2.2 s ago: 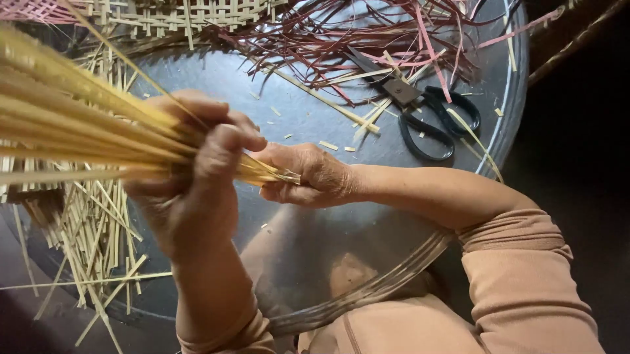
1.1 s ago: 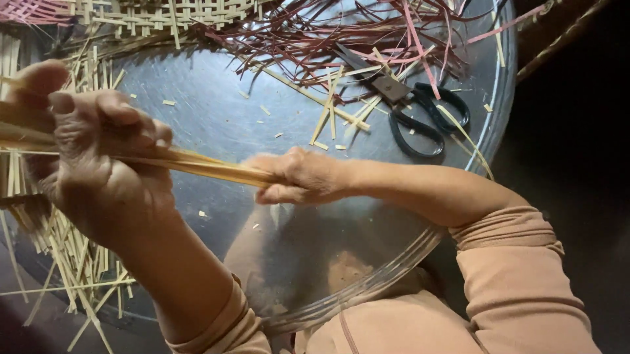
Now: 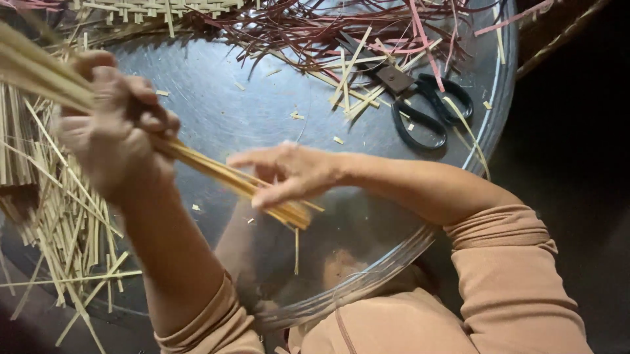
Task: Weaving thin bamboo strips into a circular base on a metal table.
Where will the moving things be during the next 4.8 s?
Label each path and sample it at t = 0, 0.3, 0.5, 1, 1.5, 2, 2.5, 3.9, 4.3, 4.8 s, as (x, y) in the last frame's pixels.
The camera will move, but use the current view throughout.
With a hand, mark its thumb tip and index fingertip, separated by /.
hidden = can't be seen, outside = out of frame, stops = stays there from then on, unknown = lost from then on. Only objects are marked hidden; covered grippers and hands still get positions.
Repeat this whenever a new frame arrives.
bunch of thin bamboo strips: (148, 133) (206, 159) (228, 166) (235, 175) (233, 166) (222, 165) (224, 162) (221, 156) (230, 161) (233, 161)
left hand: (107, 70)/(114, 69) (156, 119)/(159, 115) (204, 145)/(189, 127) (218, 137)/(199, 130) (201, 141)/(188, 131) (195, 139)/(177, 132) (190, 135)/(176, 131) (200, 138)/(172, 129) (197, 146)/(173, 134) (207, 148)/(181, 129)
right hand: (256, 205)/(222, 168) (262, 210)/(258, 206) (265, 207)/(268, 201) (264, 194)/(271, 192) (273, 168)/(268, 157) (267, 215)/(278, 200) (272, 197)/(285, 200) (268, 192)/(279, 189) (281, 180)/(267, 175) (283, 166)/(264, 167)

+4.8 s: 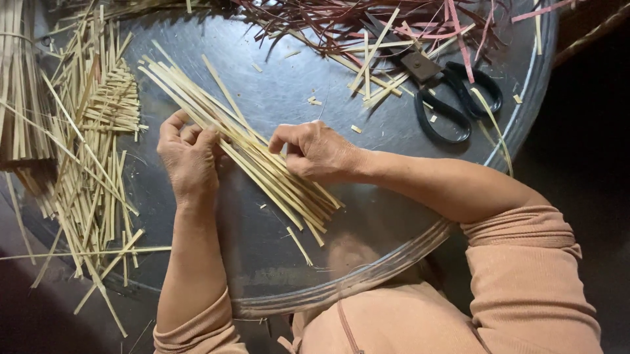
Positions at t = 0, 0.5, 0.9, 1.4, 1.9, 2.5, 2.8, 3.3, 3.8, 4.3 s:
bunch of thin bamboo strips: (244, 146) (242, 149) (244, 152) (248, 153) (254, 154) (253, 159) (252, 164) (246, 152) (259, 148) (264, 154)
single thin bamboo strip: hidden hidden hidden (241, 100) (256, 93) (258, 89) hidden hidden hidden hidden
left hand: (219, 131)/(193, 110) (216, 133)/(185, 109) (201, 126)/(183, 111) (208, 128)/(188, 114) (213, 131)/(188, 112) (206, 134)/(187, 120) (205, 135)/(198, 121) (200, 126)/(192, 128) (193, 124)/(183, 122) (194, 128)/(186, 133)
right hand: (295, 154)/(275, 154) (299, 137)/(284, 134) (294, 136)/(275, 117) (274, 127)/(288, 128) (304, 96)/(306, 102) (318, 94)/(314, 101) (324, 61)/(339, 73) (279, 162)/(293, 157) (289, 139)/(288, 138) (295, 117)/(297, 106)

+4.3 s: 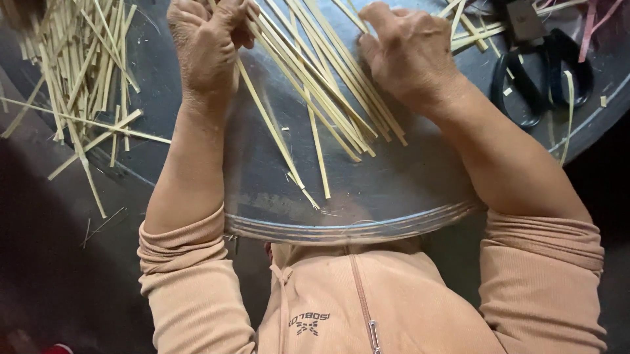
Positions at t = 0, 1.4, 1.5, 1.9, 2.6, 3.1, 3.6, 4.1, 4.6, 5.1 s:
bunch of thin bamboo strips: (315, 64) (308, 31) (308, 30) (303, 38) (311, 48) (309, 46) (292, 50) (292, 46) (297, 59) (297, 59)
single thin bamboo strip: hidden hidden hidden (255, 7) outside outside hidden hidden hidden hidden
left hand: outside outside outside outside outside outside outside (222, 6)/outside outside outside
right hand: (362, 32)/(370, 17) (333, 81)/(326, 76) (334, 77)/(328, 70) (343, 65)/(340, 73) (372, 22)/(371, 35) (363, 29)/(354, 31) (341, 65)/(344, 73) (343, 72)/(362, 82) (366, 61)/(360, 69) (341, 78)/(342, 89)

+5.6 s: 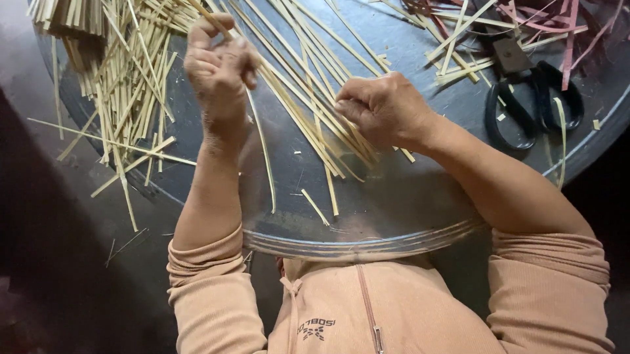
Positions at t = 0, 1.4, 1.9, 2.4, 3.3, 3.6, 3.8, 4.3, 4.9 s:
single yellow bamboo strip: hidden (245, 72) (259, 65) hidden hidden hidden hidden hidden hidden
thick tied bundle of bamboo strips: (67, 14) (67, 14) (67, 14) (67, 14) (67, 14) (67, 14) (67, 14) (67, 14) outside
left hand: (239, 37)/(234, 24) (241, 54)/(237, 42) (253, 60)/(243, 43) (311, 112)/(308, 110) (171, 99)/(157, 82) (163, 99)/(147, 86) (155, 78)/(153, 64) (155, 72)/(152, 67) (85, 18)/(68, 9)
right hand: (338, 104)/(345, 108) (335, 126)/(338, 136) (350, 105)/(337, 109) (359, 94)/(346, 88) (357, 97)/(346, 89) (357, 96)/(348, 91) (358, 95)/(349, 85) (355, 93)/(351, 82) (366, 93)/(359, 87)

